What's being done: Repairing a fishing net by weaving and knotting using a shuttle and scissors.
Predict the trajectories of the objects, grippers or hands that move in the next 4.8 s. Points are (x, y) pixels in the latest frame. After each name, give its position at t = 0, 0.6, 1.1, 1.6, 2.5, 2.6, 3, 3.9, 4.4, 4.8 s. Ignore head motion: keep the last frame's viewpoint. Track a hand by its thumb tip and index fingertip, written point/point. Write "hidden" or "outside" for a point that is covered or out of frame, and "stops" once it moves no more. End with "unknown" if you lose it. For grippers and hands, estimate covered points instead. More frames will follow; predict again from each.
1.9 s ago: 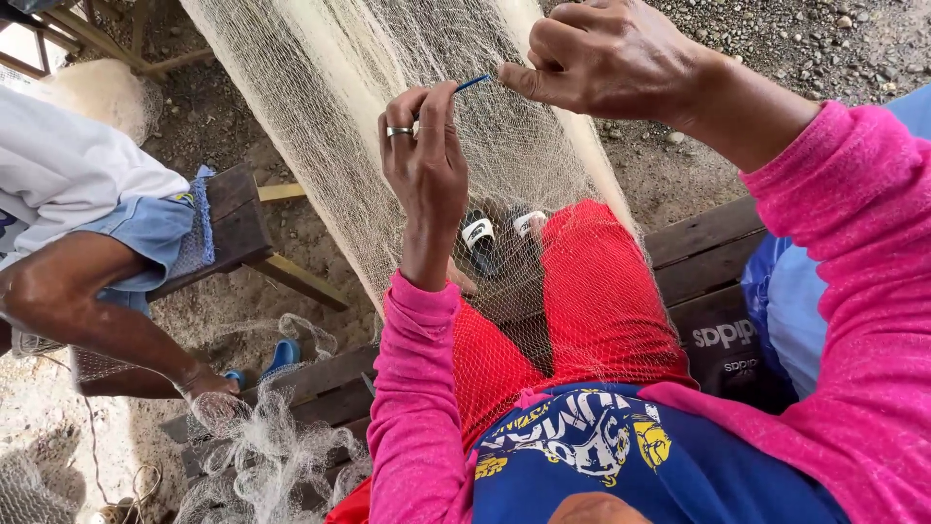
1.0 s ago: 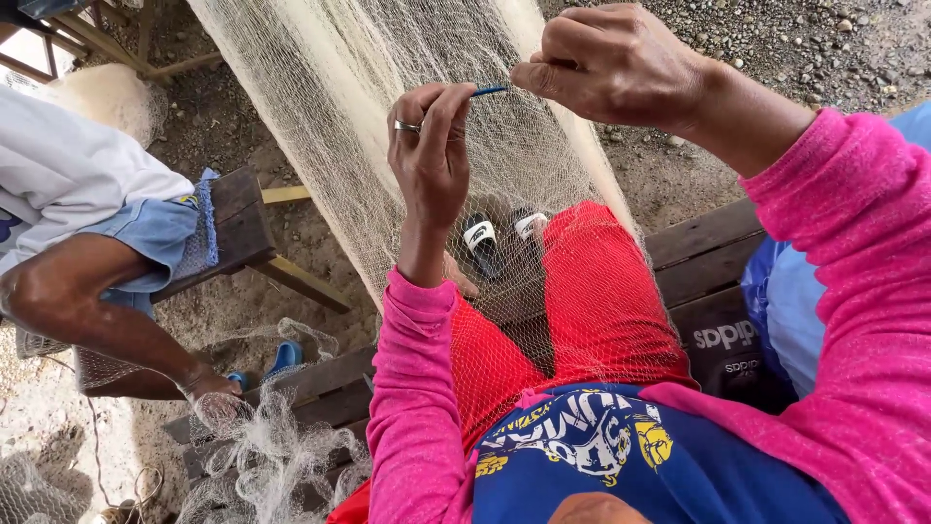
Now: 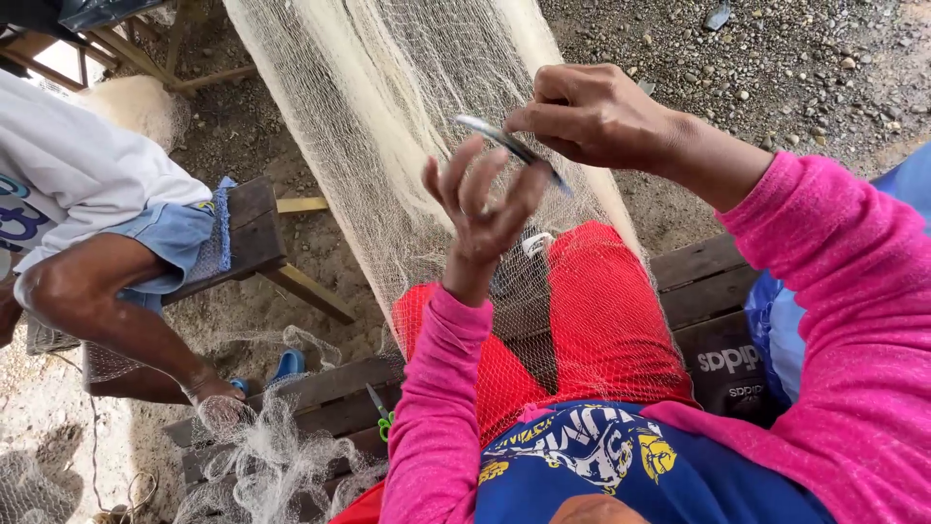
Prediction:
blue netting shuttle: (512, 147) (547, 259) (541, 239) (557, 247) (571, 280) (570, 281) (441, 175) (509, 156) (485, 129) (512, 149)
white fishing net: (433, 138) (438, 151) (436, 155) (434, 156) (435, 162) (434, 163) (435, 147) (438, 134) (431, 122) (431, 126)
left hand: (545, 159)/(545, 171) (537, 259)/(548, 257) (536, 242)/(547, 239) (546, 244)/(555, 239) (560, 280)/(569, 269) (559, 282)/(569, 272) (426, 211)/(439, 183) (481, 167)/(495, 152) (477, 135)/(469, 120) (523, 136)/(539, 135)
right hand: (520, 125)/(509, 123) (532, 93)/(513, 107) (533, 97)/(506, 100) (534, 121)/(509, 115) (513, 147)/(512, 146) (511, 150)/(511, 148) (498, 165)/(495, 163) (492, 175)/(498, 177) (474, 179)/(479, 179) (496, 159)/(505, 161)

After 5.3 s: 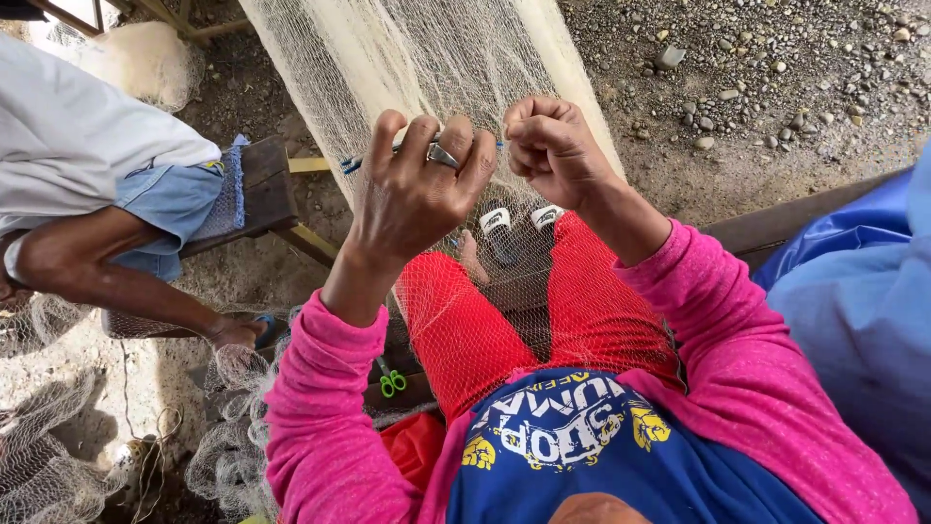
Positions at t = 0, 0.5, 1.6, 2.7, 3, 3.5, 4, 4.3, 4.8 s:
blue netting shuttle: (422, 146) (411, 152) (484, 249) (401, 287) (415, 280) (355, 270) (407, 304) (435, 322) (411, 346)
white fishing net: (444, 109) (448, 113) (448, 137) (445, 142) (448, 142) (443, 147) (441, 150) stops
left hand: (468, 135)/(479, 127) (479, 153)/(478, 160) (538, 298)/(537, 298) (374, 272)/(395, 268) (411, 282)/(418, 256) (358, 284)/(361, 253) (394, 281)/(394, 260) (423, 339)/(437, 319) (421, 362)/(432, 336)
right hand: (507, 129)/(515, 135) (499, 139)/(509, 143) (501, 173)/(502, 173) (516, 161)/(515, 159) (523, 153)/(523, 155) (515, 154)/(517, 159) (522, 149)/(534, 151) (517, 155)/(530, 159) (508, 155)/(526, 160)

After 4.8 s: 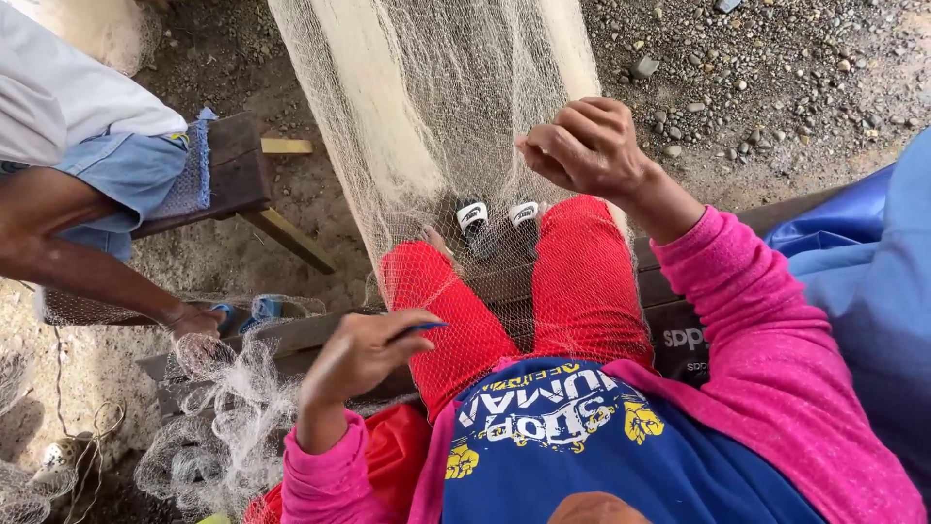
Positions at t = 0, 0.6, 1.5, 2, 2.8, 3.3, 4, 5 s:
blue netting shuttle: (417, 329) (404, 250) (282, 419) (480, 155) (488, 150) (510, 155) (550, 213) (464, 309)
white fishing net: (458, 138) (464, 150) (452, 138) (461, 116) (461, 103) (462, 99) (456, 114) (450, 120)
left hand: (428, 345)/(437, 320) (412, 261)/(406, 238) (291, 447)/(295, 428) (466, 169)/(469, 145) (475, 162)/(482, 140) (492, 162)/(496, 151) (581, 247)/(590, 259) (464, 292)/(477, 264)
right hand: (524, 140)/(540, 147) (534, 106)/(557, 113) (535, 121)/(543, 120) (539, 142)/(527, 153) (540, 134)/(523, 151) (519, 134)/(513, 161) (517, 130)/(516, 161) (543, 148)/(526, 149)

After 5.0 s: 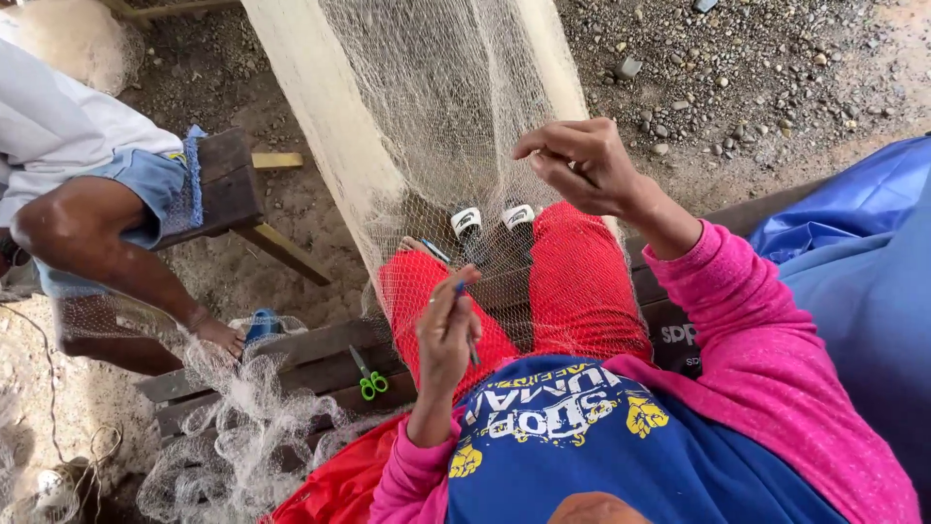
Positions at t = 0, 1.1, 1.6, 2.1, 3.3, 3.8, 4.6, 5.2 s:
blue netting shuttle: (465, 317) (522, 294) (331, 183) (414, 224) (446, 94) (508, 167) (429, 325) (454, 303)
white fishing net: (444, 131) (443, 136) (452, 129) (448, 125) (466, 120) (453, 97) (451, 124) (460, 140)
left hand: (465, 300)/(477, 272) (511, 298)/(533, 268) (340, 194)/(338, 163) (389, 235)/(411, 204) (470, 106)/(476, 95) (508, 178)/(539, 181) (438, 322)/(460, 309) (458, 298)/(468, 260)
right hand: (537, 155)/(520, 157) (535, 146)/(532, 149) (525, 124)/(523, 127) (516, 121)/(517, 122) (516, 122)/(516, 118) (513, 145)/(511, 144) (514, 127)/(514, 125) (487, 139)/(486, 141)

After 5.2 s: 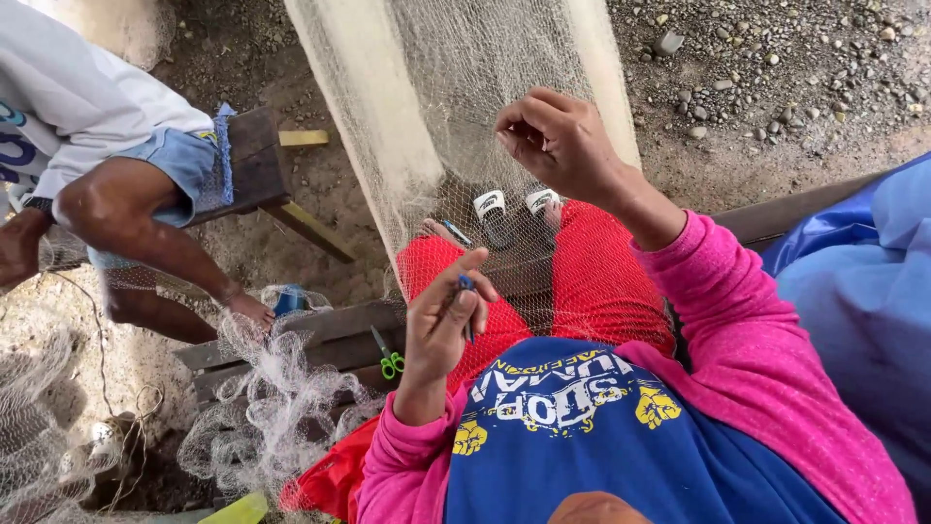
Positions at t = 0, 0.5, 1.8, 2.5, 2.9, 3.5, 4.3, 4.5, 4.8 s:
blue netting shuttle: (465, 298) (435, 289) (429, 275) (447, 263) (398, 166) (428, 170) (444, 174) (464, 298) (407, 319)
white fishing net: (477, 131) (474, 142) (458, 171) (451, 173) (453, 164) (458, 148) (462, 137) (462, 138) (458, 150)
left hand: (470, 293)/(481, 256) (434, 280)/(443, 241) (429, 272)/(439, 236) (449, 272)/(459, 235) (373, 170)/(389, 153) (400, 177)/(418, 163) (464, 175)/(452, 170) (454, 304)/(441, 302) (394, 301)/(411, 298)
right hand: (506, 130)/(504, 132) (477, 134)/(470, 126) (440, 154)/(438, 140) (437, 159)/(438, 152) (456, 155)/(456, 160) (457, 169)/(457, 169) (465, 170)/(461, 173) (441, 177)/(448, 170) (464, 170)/(468, 174)

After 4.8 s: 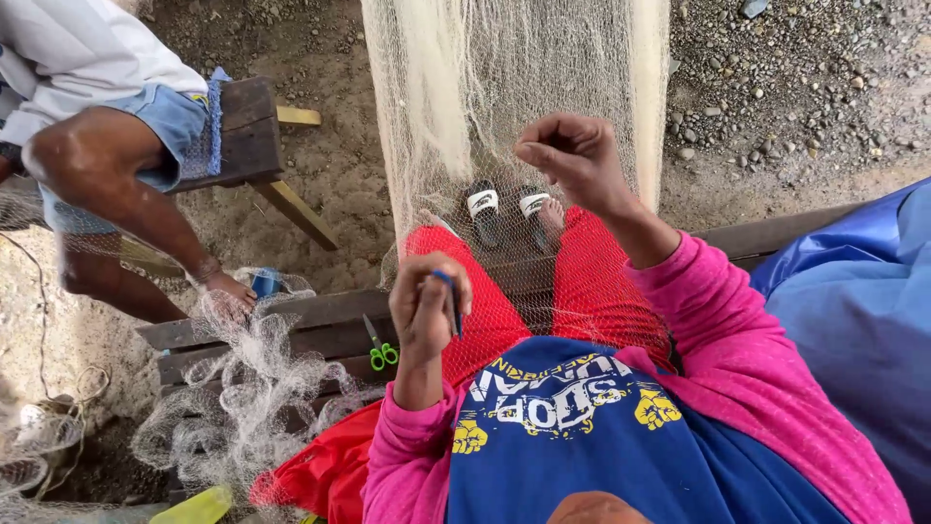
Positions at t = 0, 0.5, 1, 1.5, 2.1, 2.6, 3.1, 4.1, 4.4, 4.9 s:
blue netting shuttle: (449, 295) (541, 251) (530, 291) (551, 283) (515, 210) (489, 152) (471, 141) (497, 143) (516, 133) (526, 121)
white fishing net: (516, 124) (516, 118) (514, 121) (513, 123) (513, 125) (506, 130) (504, 137) (500, 147) (499, 144) (505, 135)
left hand: (437, 275)/(454, 273) (533, 261)/(537, 229) (525, 297)/(550, 261) (572, 292)/(579, 246) (525, 220)/(524, 181) (496, 162)/(487, 147) (480, 150)/(466, 134) (506, 153)/(492, 131) (524, 146)/(512, 125) (528, 137)/(518, 118)
right hand: (519, 145)/(523, 149) (527, 158)/(532, 163) (533, 145)/(530, 149) (528, 146)/(529, 146) (533, 135)/(528, 138) (524, 111)/(519, 112) (504, 100)/(506, 104) (513, 72)/(524, 85) (518, 79)/(528, 89) (528, 77)/(538, 85)

